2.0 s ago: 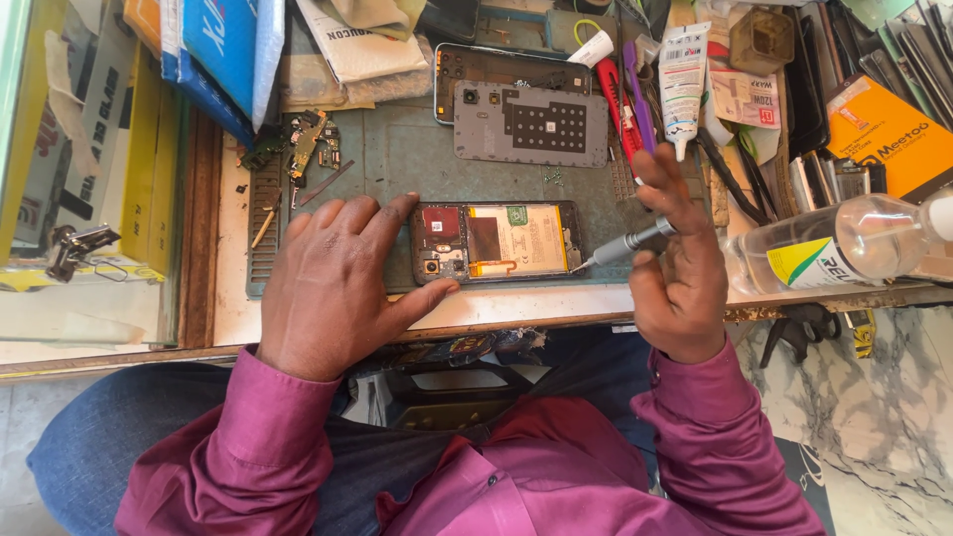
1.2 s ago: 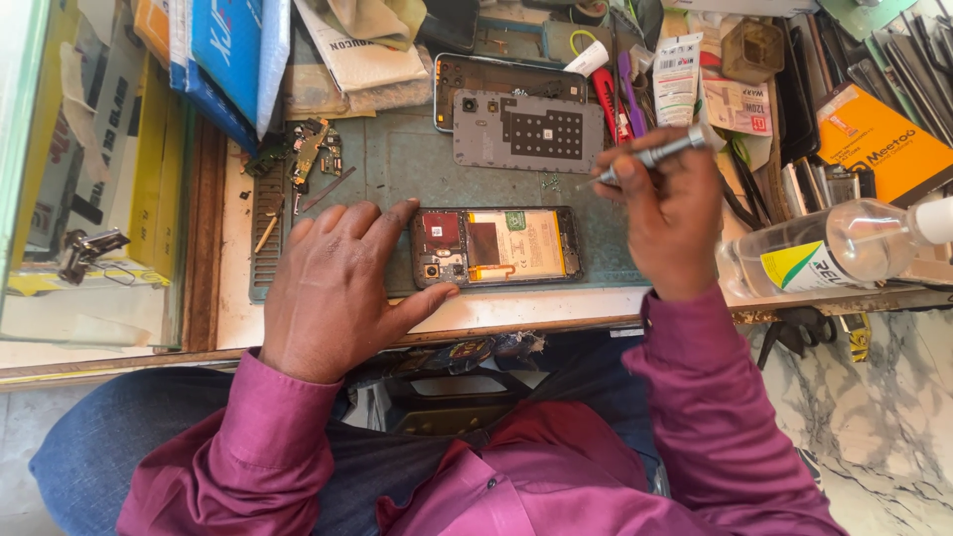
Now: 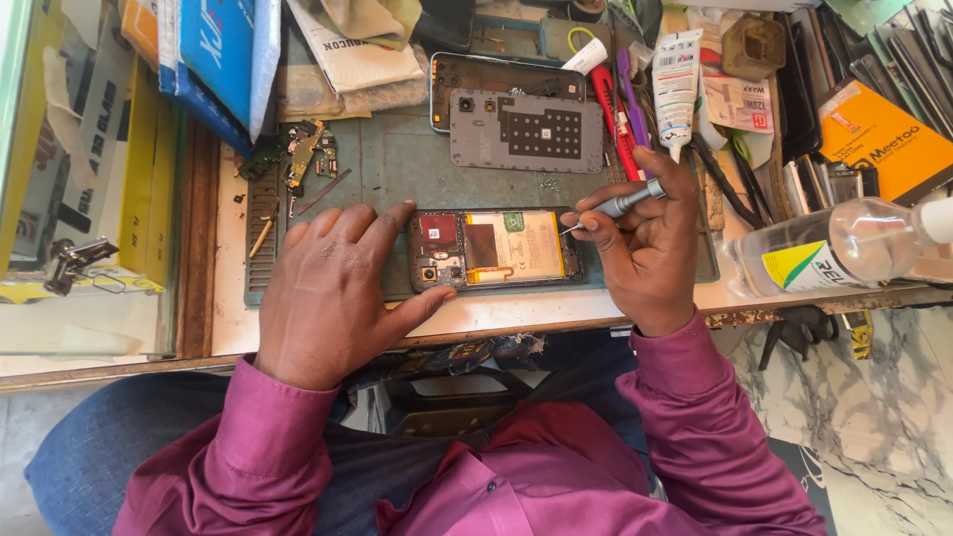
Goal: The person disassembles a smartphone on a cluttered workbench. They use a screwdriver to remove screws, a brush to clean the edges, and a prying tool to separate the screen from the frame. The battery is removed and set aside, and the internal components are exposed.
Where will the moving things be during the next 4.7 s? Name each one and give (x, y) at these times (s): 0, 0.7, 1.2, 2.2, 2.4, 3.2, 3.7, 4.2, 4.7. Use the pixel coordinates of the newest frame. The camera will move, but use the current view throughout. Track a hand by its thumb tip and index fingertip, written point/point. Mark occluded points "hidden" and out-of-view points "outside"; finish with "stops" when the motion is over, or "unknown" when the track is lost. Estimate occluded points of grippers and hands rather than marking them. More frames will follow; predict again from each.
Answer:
gray precision screwdriver: (614, 208) (607, 206) (601, 204) (607, 203) (611, 201) (617, 204) (611, 205) (626, 194) (610, 137)
right hand: (586, 216)/(640, 149) (587, 208)/(616, 144) (586, 218)/(603, 146) (610, 210)/(613, 147) (603, 212)/(623, 146) (620, 214)/(627, 148) (596, 212)/(640, 127) (607, 208)/(676, 114) (595, 132)/(608, 120)

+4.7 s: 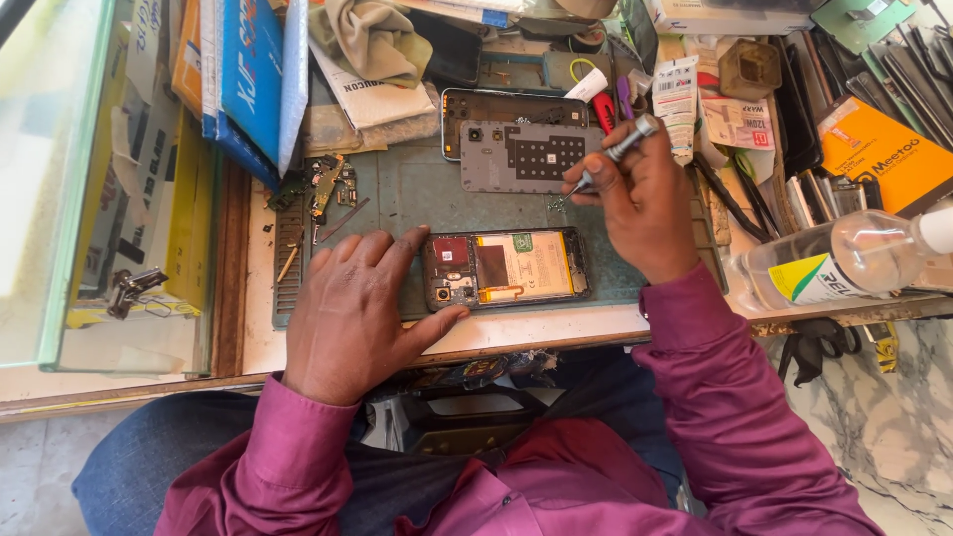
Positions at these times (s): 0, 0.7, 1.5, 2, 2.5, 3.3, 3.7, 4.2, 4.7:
gray precision screwdriver: (609, 159) (647, 229) (633, 265) (633, 267) (633, 266) (626, 268) (658, 260) (661, 251) (651, 235)
right hand: (594, 155)/(606, 144) (616, 232)/(655, 180) (604, 274)/(655, 231) (606, 275)/(659, 235) (607, 270)/(658, 236) (596, 277)/(648, 240) (639, 259)/(708, 190) (635, 252)/(675, 191) (628, 243)/(653, 191)

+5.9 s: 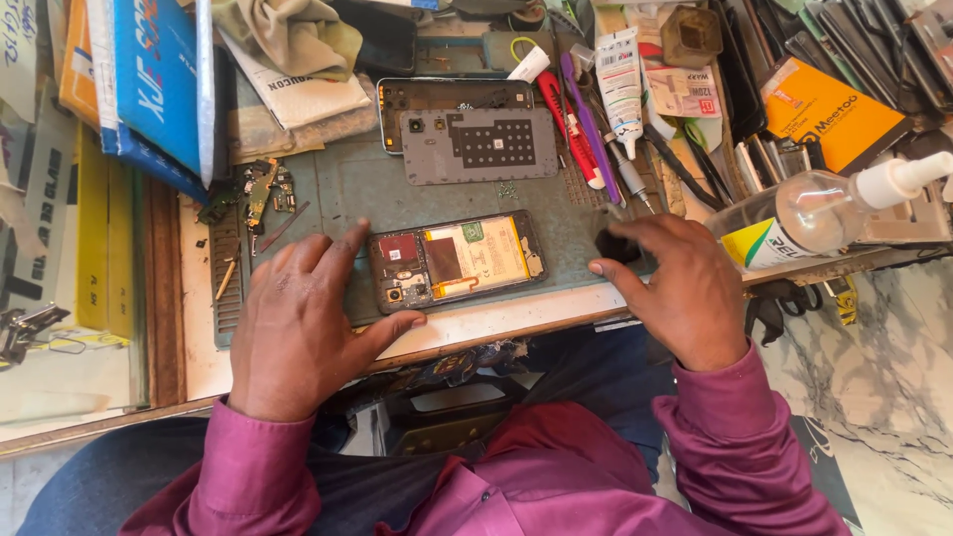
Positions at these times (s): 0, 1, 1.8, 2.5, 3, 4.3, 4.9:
thin black prying card: (618, 244) (596, 259) (603, 223) (559, 214) (557, 212) (566, 205) (551, 242)
left hand: (418, 321)/(356, 220) (421, 318)/(367, 227) (410, 323)/(375, 222) (406, 326)/(371, 226) (398, 333)/(368, 221) (398, 322)/(361, 210) (416, 330)/(374, 252)
right hand: (596, 266)/(620, 229) (607, 264)/(594, 248) (622, 232)/(604, 216) (544, 270)/(554, 199) (529, 303)/(553, 197) (532, 297)/(569, 193) (550, 280)/(554, 243)

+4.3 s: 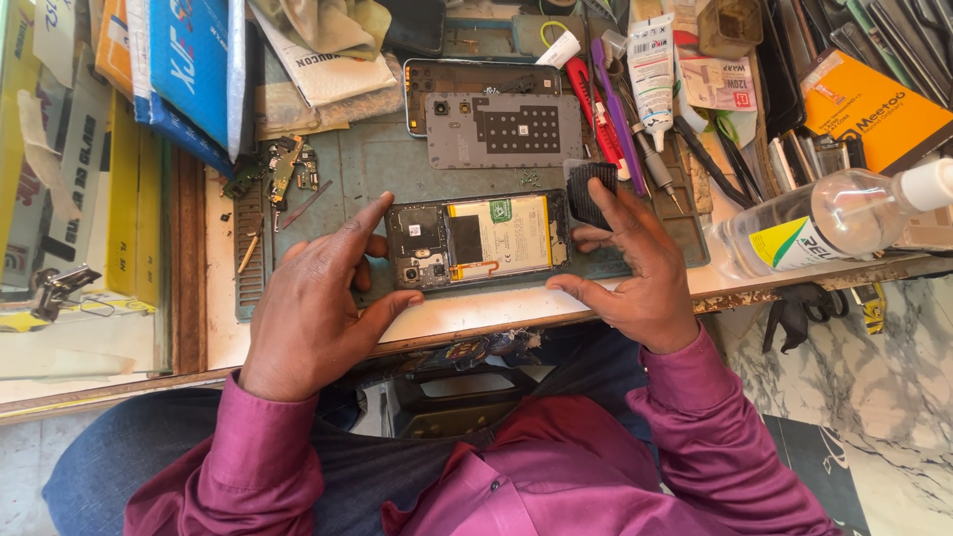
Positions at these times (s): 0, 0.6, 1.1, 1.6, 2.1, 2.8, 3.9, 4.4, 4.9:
opened blue-framed smartphone: (478, 241) (488, 255) (482, 250) (497, 239) (481, 293) (448, 275) (502, 243) (491, 226) (481, 229)
thin black prying card: (591, 195) (573, 233) (574, 236) (604, 205) (622, 342) (510, 370) (615, 258) (622, 219) (585, 208)
left hand: (416, 305)/(384, 191) (434, 314)/(396, 234) (432, 318)/(395, 220) (418, 284)/(407, 193) (415, 241)/(349, 188) (372, 261)/(426, 232) (481, 241)/(510, 228) (497, 241)/(477, 201) (504, 245)/(475, 211)
right hand: (551, 288)/(595, 183) (569, 272)/(577, 233) (570, 268)/(576, 250) (586, 248)/(603, 194) (578, 363)/(616, 328) (509, 382)/(501, 374) (612, 268)/(621, 244) (597, 226)/(598, 201) (577, 217)/(575, 197)

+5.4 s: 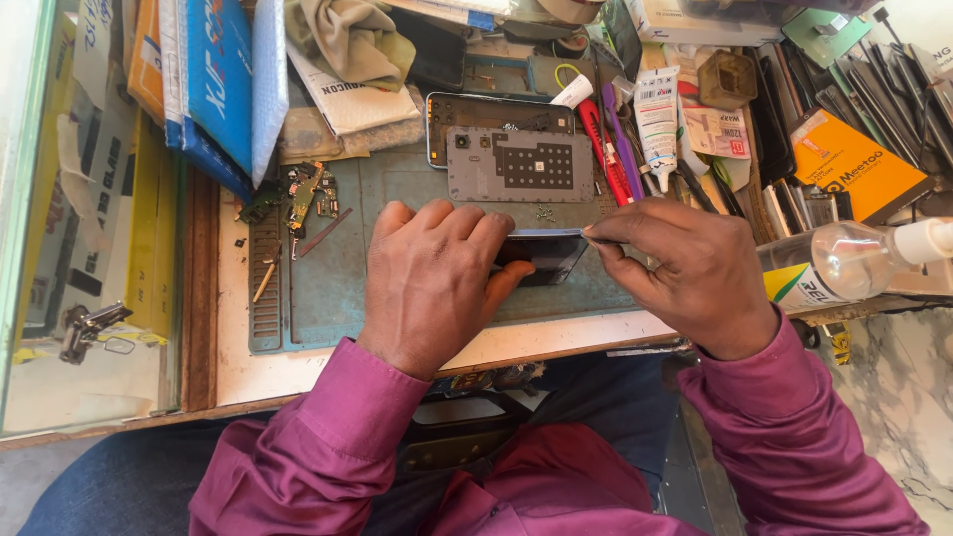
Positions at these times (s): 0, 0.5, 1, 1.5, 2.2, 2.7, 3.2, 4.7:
opened blue-framed smartphone: (502, 255) (500, 257) (499, 256) (499, 256) (508, 252) (477, 255) (442, 259) (545, 215)
thin black prying card: (599, 241) (589, 244) (576, 245) (610, 269) (544, 278) (530, 278) (479, 289) (616, 223)
left hand: (527, 273)/(499, 241) (529, 273)/(497, 247) (528, 274)/(498, 246) (528, 272)/(496, 249) (513, 278)/(500, 248) (497, 284)/(487, 215) (464, 270)/(448, 254) (574, 232)/(533, 204)
right hand: (599, 248)/(597, 231) (590, 258)/(591, 233) (582, 256)/(578, 235) (597, 270)/(588, 237) (574, 279)/(537, 244) (530, 270)/(510, 247) (482, 280)/(467, 257) (596, 202)/(587, 172)

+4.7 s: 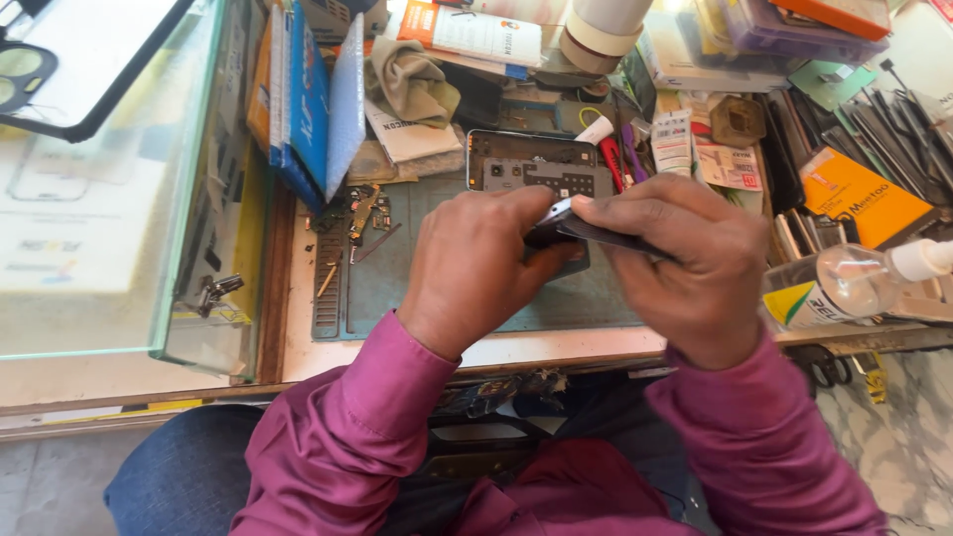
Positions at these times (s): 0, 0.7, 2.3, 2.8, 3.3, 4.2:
opened blue-framed smartphone: (554, 235) (565, 247) (426, 261) (444, 251) (429, 261) (504, 270)
thin black prying card: (610, 238) (649, 233) (633, 277) (596, 259) (567, 245) (535, 278)
left hand: (579, 249)/(544, 226) (583, 258)/(573, 223) (576, 258)/(566, 254) (564, 236)/(556, 235) (557, 259)/(552, 242) (514, 285)/(512, 262)
right hand: (595, 223)/(585, 197) (639, 238)/(637, 211) (611, 269)/(623, 251) unknown

